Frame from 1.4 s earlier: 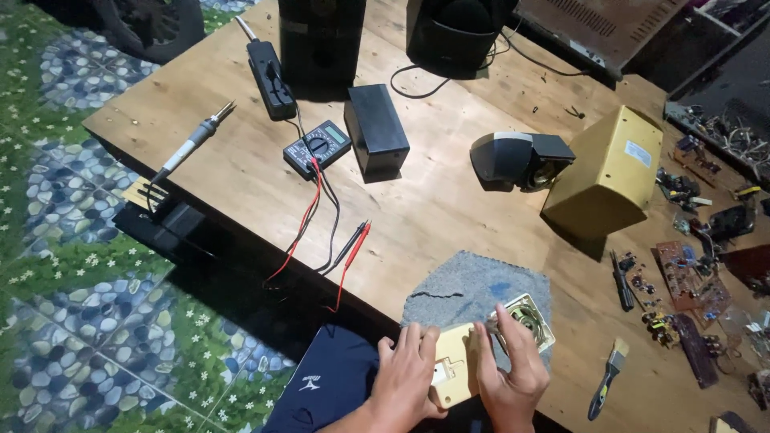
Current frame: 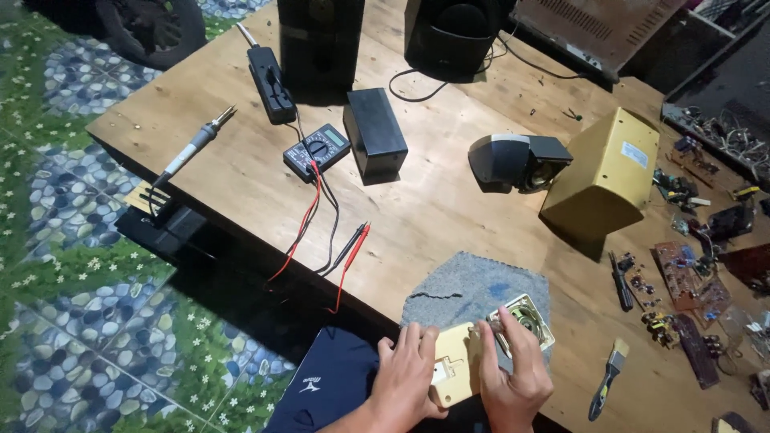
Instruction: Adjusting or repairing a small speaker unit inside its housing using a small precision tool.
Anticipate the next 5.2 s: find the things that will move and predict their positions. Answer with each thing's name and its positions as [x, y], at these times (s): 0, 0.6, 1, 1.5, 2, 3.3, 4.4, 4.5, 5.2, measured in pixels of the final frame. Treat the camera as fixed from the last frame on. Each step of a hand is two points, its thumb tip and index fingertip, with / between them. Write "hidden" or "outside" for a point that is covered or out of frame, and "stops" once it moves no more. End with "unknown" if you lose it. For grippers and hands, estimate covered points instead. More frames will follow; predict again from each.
right hand: [479, 326]/[500, 312] [477, 332]/[500, 313] [478, 331]/[498, 312] [480, 327]/[498, 314] [476, 328]/[497, 306] [480, 328]/[495, 309] [476, 328]/[496, 300] [481, 327]/[498, 301] [477, 333]/[501, 292]

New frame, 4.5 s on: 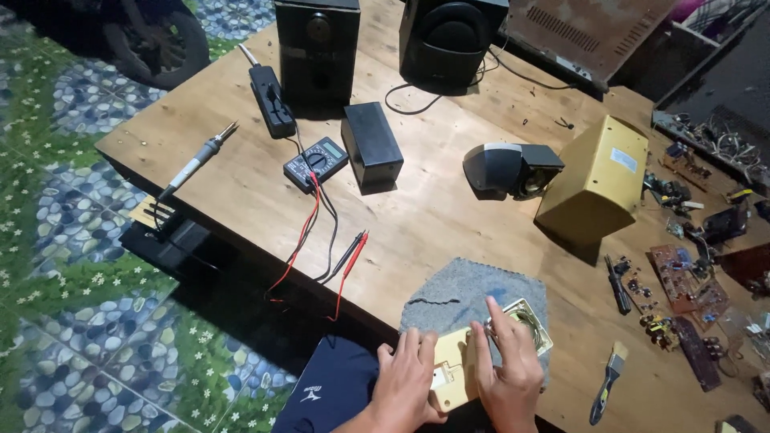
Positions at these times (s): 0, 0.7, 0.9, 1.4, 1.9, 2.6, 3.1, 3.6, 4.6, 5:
small cream plastic speaker housing: [450, 369] [449, 371] [454, 367] [484, 345] [470, 329] [453, 311] [463, 313] [464, 316] [469, 315] [472, 315]
small metal precision screwdriver: [487, 328] [487, 327] [540, 335] hidden hidden [487, 309] [493, 303] [491, 309] [492, 296] [488, 295]
left hand: [443, 419]/[432, 339] [443, 418]/[431, 342] [446, 413]/[431, 341] [462, 333]/[499, 344] [433, 309]/[462, 335] [442, 368]/[449, 282] [457, 346]/[463, 272] [461, 358]/[464, 281] stops
right hand: [475, 329]/[490, 303] [471, 335]/[493, 294] [531, 335]/[555, 306] [503, 354]/[527, 315] [490, 318]/[499, 307] [475, 296]/[480, 295] [482, 296]/[488, 310] [483, 299]/[491, 311] [489, 299]/[480, 291] [486, 300]/[477, 288]

